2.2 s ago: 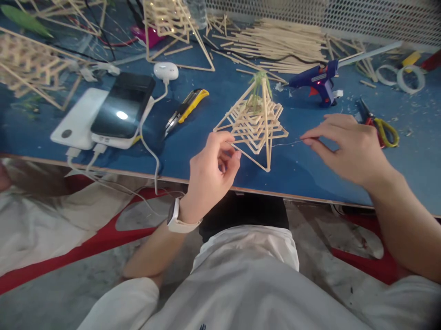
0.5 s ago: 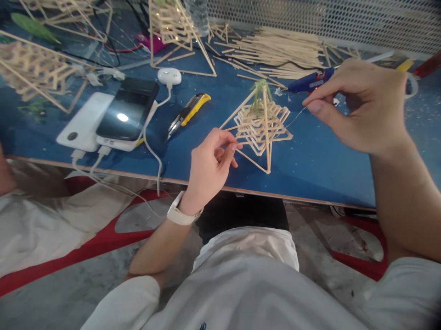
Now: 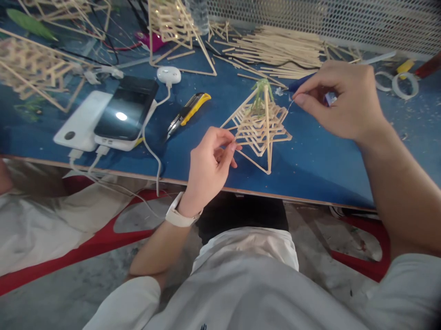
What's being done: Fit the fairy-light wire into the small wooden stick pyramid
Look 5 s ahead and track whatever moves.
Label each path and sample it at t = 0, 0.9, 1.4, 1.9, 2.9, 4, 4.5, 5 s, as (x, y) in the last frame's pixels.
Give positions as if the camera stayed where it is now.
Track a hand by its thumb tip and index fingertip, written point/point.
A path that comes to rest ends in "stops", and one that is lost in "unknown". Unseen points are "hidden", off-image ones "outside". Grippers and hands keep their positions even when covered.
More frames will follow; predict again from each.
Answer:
small wooden stick pyramid: (260, 126) (257, 124) (256, 123) (255, 122) (263, 119) (269, 122) (279, 120) (276, 126)
fairy-light wire with white battery box: (287, 110) (284, 112) (281, 112) (281, 116) (289, 123) (293, 139) (291, 143) (290, 146)
left hand: (237, 144)/(234, 142) (233, 141)/(230, 140) (232, 138)/(229, 135) (229, 133)/(228, 127) (234, 88)/(245, 102) (251, 78)/(253, 98) (275, 157)/(288, 154) (276, 153)/(289, 146)
right hand: (295, 99)/(296, 99) (292, 105)/(292, 106) (285, 107)/(286, 108) (283, 114)/(285, 114) (293, 126)/(291, 127) (298, 142)/(296, 142) (296, 146)/(293, 146) (294, 149)/(295, 152)

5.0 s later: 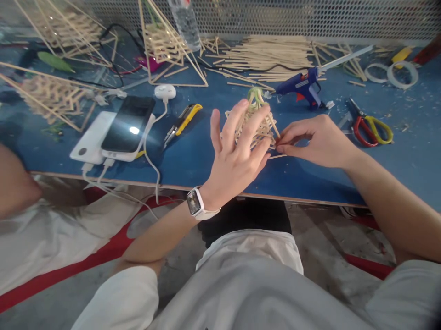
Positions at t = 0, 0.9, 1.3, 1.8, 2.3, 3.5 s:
fairy-light wire with white battery box: (277, 147) (294, 139) (311, 139) (312, 139) (329, 105) (287, 125)
left hand: (262, 154)/(273, 146) (270, 160)/(267, 149) (267, 160)/(267, 149) (266, 157)/(270, 145) (257, 148)/(258, 136) (255, 120)/(261, 80)
right hand: (277, 149)/(280, 151) (301, 140)/(303, 143) (327, 128)/(322, 127) (317, 117)/(318, 115) (326, 108)/(329, 102) (290, 134)/(281, 120)

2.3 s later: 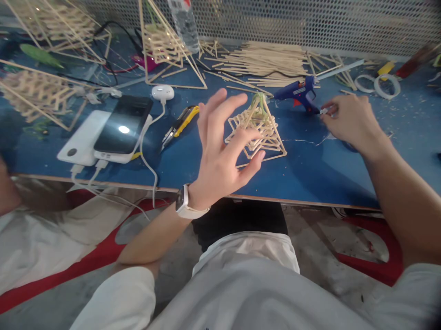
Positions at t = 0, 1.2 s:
fairy-light wire with white battery box: (323, 112) (287, 130)
left hand: (260, 152)/(261, 140) (257, 125)/(264, 87)
right hand: (321, 115)/(324, 108) (290, 139)/(282, 126)

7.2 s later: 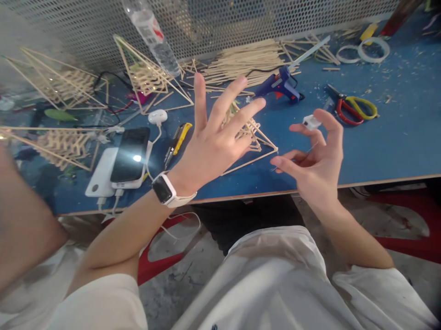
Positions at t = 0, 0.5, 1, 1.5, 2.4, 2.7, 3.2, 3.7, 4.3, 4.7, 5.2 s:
small wooden stick pyramid: (252, 137) (253, 135) (253, 133) (252, 132) (250, 132) (246, 131) (245, 129) (243, 130) stops
fairy-light wire with white battery box: (311, 122) (329, 114) (324, 113) (326, 110) (304, 110) (297, 117) (280, 119) (268, 118) (270, 134) (254, 136) (249, 135)
left hand: (252, 151)/(257, 145) (247, 146)/(253, 147) (249, 146)/(256, 150) (250, 147)/(261, 142) (251, 150)/(256, 145) (245, 145)/(251, 148) (250, 148)/(253, 147) (250, 146)/(255, 142) (243, 149)/(251, 146) stops
right hand: (275, 161)/(315, 114) (293, 146)/(330, 107) (290, 145)/(322, 108) (293, 141)/(323, 104) (277, 142)/(297, 101) (276, 149)/(292, 111) (261, 139)/(274, 115) (252, 140)/(256, 118) (270, 137)/(262, 132) (261, 143)/(254, 133) (258, 140)/(251, 138)

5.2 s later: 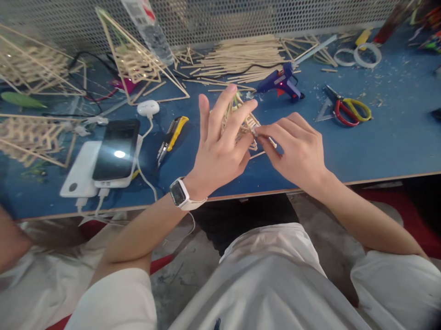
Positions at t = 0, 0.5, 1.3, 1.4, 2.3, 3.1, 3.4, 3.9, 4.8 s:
fairy-light wire with white battery box: (255, 132) (254, 132) (258, 135) (258, 135) (255, 128) (259, 121) (263, 109) (270, 91) (277, 24)
left hand: (249, 145)/(256, 139) (257, 148)/(259, 135) (258, 150)/(259, 136) (256, 148)/(258, 136) (253, 146)/(257, 140) (250, 145)/(251, 143) (249, 145)/(252, 142) (248, 144)/(251, 144) (255, 140)/(253, 143)
right hand: (264, 137)/(257, 135) (265, 136)/(258, 137) (268, 137)/(264, 134) (264, 138)/(264, 135) (251, 124)/(256, 123) (254, 118)/(261, 114) (262, 105)/(268, 102) (269, 91)/(275, 81) (282, 19)/(289, 6)

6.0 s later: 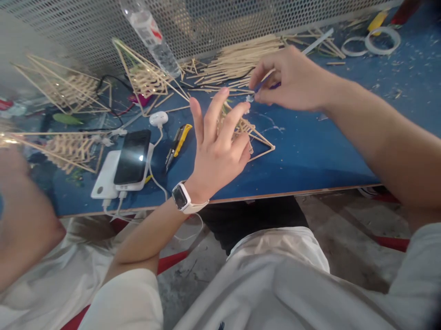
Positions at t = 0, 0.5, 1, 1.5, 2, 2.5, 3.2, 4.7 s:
small wooden stick pyramid: (243, 129) (243, 129) (242, 128) (240, 131) (236, 133) (232, 136) (232, 137) (236, 146)
fairy-light wire with white battery box: (252, 97) (249, 115) (248, 116) (249, 116) (247, 115) (251, 130) (247, 121) (242, 119)
left hand: (247, 144)/(245, 146) (246, 146)/(247, 147) (249, 146)/(248, 147) (240, 147)/(233, 137) (235, 145)/(223, 124) (219, 140)/(217, 136) (237, 154)/(222, 122) (227, 157)/(223, 124)
right hand: (257, 101)/(250, 93) (263, 134)/(260, 134) (255, 129)/(259, 132) (253, 118)/(255, 121) (251, 122)/(255, 120) (252, 136)/(255, 133) (249, 151)/(253, 148) (255, 133)/(255, 128)

